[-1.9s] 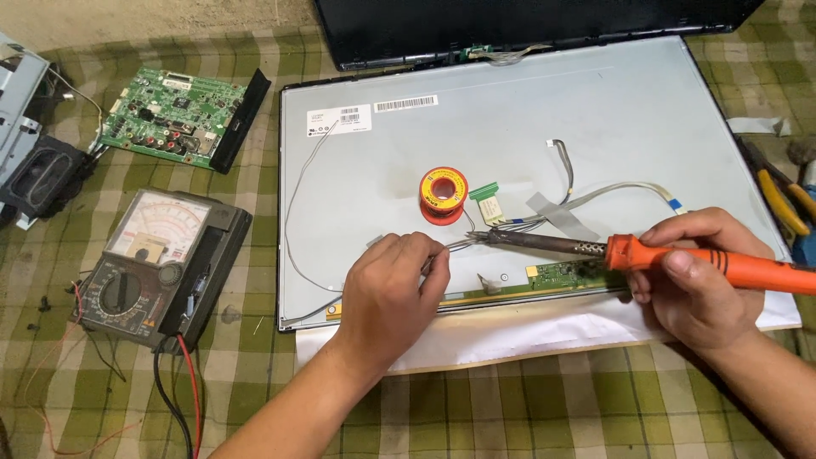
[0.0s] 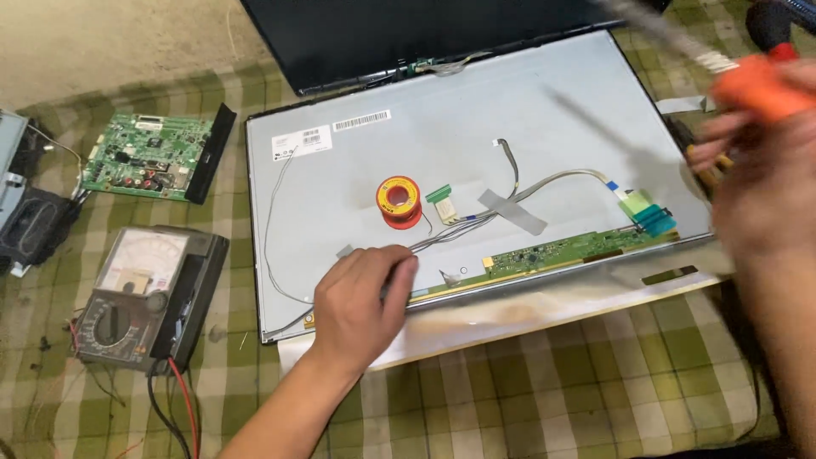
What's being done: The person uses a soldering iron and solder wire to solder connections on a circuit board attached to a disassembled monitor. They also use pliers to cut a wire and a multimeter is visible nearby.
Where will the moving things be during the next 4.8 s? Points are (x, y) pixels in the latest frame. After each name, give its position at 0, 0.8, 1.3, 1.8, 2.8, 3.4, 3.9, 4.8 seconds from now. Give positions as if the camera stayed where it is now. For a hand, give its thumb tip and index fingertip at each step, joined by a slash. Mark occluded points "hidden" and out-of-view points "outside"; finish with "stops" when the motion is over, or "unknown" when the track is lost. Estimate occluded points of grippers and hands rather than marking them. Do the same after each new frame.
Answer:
orange soldering iron: (746, 84) (597, 156) (542, 199) (558, 194) (699, 170) (680, 207) (660, 215) (652, 232)
red and yellow solder spool: (399, 201) (397, 201) (471, 245) (476, 263) (466, 286) (457, 285) (443, 281) (444, 285)
thin grey wire: (267, 252) (303, 247) stops
left hand: (402, 260)/(405, 259) (415, 226)/(387, 180) (483, 262)/(452, 235) (485, 284)/(479, 237) (487, 307)/(462, 282) (482, 304)/(454, 276) (466, 303)/(443, 273) (468, 307)/(442, 275)
right hand: (774, 114)/(756, 82) (582, 189)/(582, 158) (517, 273)/(527, 209) (540, 232)/(544, 205) (779, 173)/(727, 159) (732, 186)/(705, 192) (717, 202)/(687, 200) (704, 222)/(678, 218)

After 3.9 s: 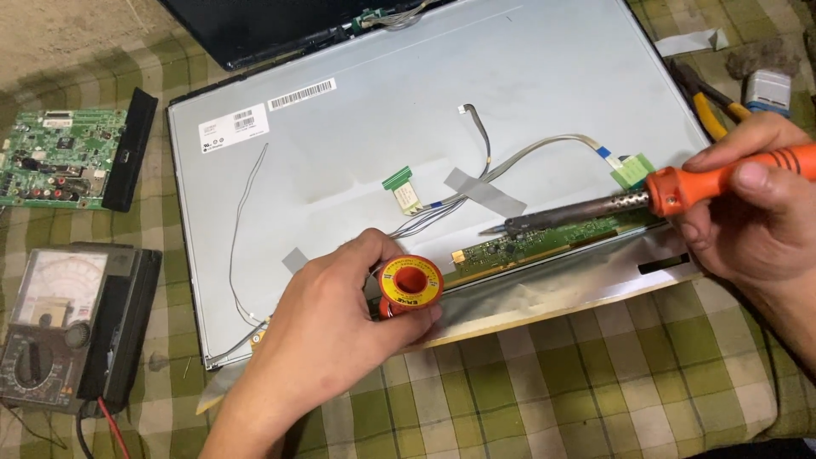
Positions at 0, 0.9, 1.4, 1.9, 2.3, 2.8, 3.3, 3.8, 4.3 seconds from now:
orange soldering iron: (669, 191) (659, 214) (676, 204) (669, 209) stops
red and yellow solder spool: (408, 287) (410, 291) (428, 294) (430, 295) (432, 295) (435, 297) (433, 293) (436, 297) (438, 298)
left hand: (432, 318)/(404, 281) (435, 322)/(404, 283) (454, 321)/(420, 288) (459, 322)/(424, 288) (460, 322)/(425, 287) stops
right hand: (746, 171)/(704, 169) (728, 200)/(692, 193) (734, 173)/(706, 179) (727, 179)/(695, 183) stops

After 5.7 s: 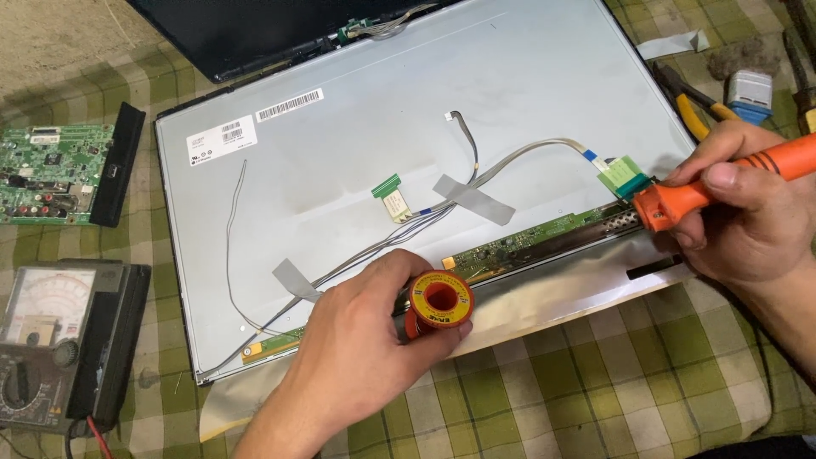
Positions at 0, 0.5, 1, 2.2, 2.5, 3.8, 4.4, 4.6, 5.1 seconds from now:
orange soldering iron: (658, 207) (654, 209) (657, 205) outside outside (623, 178) (667, 193) (687, 200) (677, 223)
red and yellow solder spool: (439, 302) (435, 297) (435, 297) (306, 222) (295, 222) stops
thin grey wire: (227, 274) (227, 274) (227, 274) (227, 274) hidden (234, 287) (261, 276) stops
left hand: (466, 329)/(431, 288) (464, 322)/(427, 286) (463, 323)/(426, 286) (334, 237)/(272, 182) (392, 271)/(353, 236) (458, 281)/(446, 301) (465, 302)/(454, 322) stops
right hand: (710, 173)/(683, 181) (711, 175)/(679, 180) (709, 168)/(679, 179) outside outside (660, 247)/(618, 185) (761, 207)/(711, 174) (700, 219)/(718, 174) (721, 198)/(703, 195)

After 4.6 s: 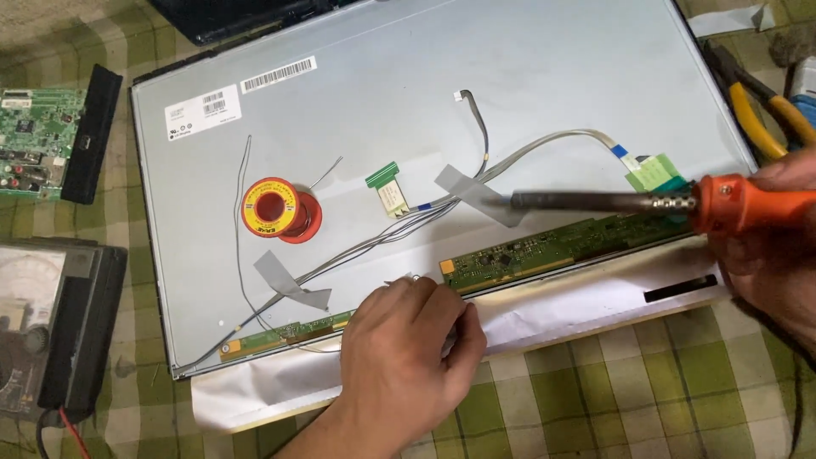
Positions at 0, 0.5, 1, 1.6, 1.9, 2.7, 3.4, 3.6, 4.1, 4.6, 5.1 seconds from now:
orange soldering iron: (720, 205) (710, 236) (703, 243) stops
right hand: (733, 227)/(761, 178) (767, 212)/(743, 204) (790, 212)/(737, 212) (791, 216)/(738, 214) (788, 211)/(737, 212) (793, 214)/(736, 212) (781, 212)/(731, 210) (779, 209)/(729, 208) (783, 210)/(732, 207) stops

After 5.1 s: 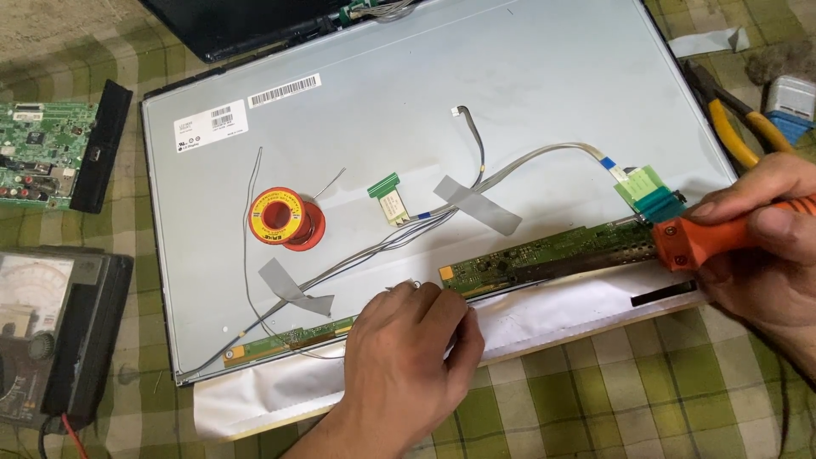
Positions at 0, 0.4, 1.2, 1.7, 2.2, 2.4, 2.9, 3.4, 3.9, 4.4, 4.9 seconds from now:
orange soldering iron: (681, 244) (679, 241) (686, 238) (690, 235) (808, 167) hidden outside outside outside hidden hidden
yellow-handled cutting pliers: (733, 120) (733, 120) (733, 120) (733, 120) (733, 120) (733, 120) (733, 120) (733, 120) (740, 126) (783, 53) (542, 270)
thin grey wire: (246, 279) (245, 279) (246, 279) (246, 279) (236, 287) (235, 282) (223, 250) (224, 260) (221, 275) (218, 292) (217, 288)
left hand: (461, 312)/(448, 333) (462, 311)/(447, 335) (463, 310)/(448, 331) (460, 310)/(448, 331) (468, 318)/(462, 319) (460, 314)/(455, 301) (437, 289)/(436, 283) (435, 298)/(432, 280) (443, 313)/(426, 324) (426, 306)/(418, 316) (425, 311)/(427, 307)
right hand: (760, 218)/(714, 218) (757, 215)/(713, 217) (773, 206)/(726, 217) (777, 203)/(728, 208) outside unknown

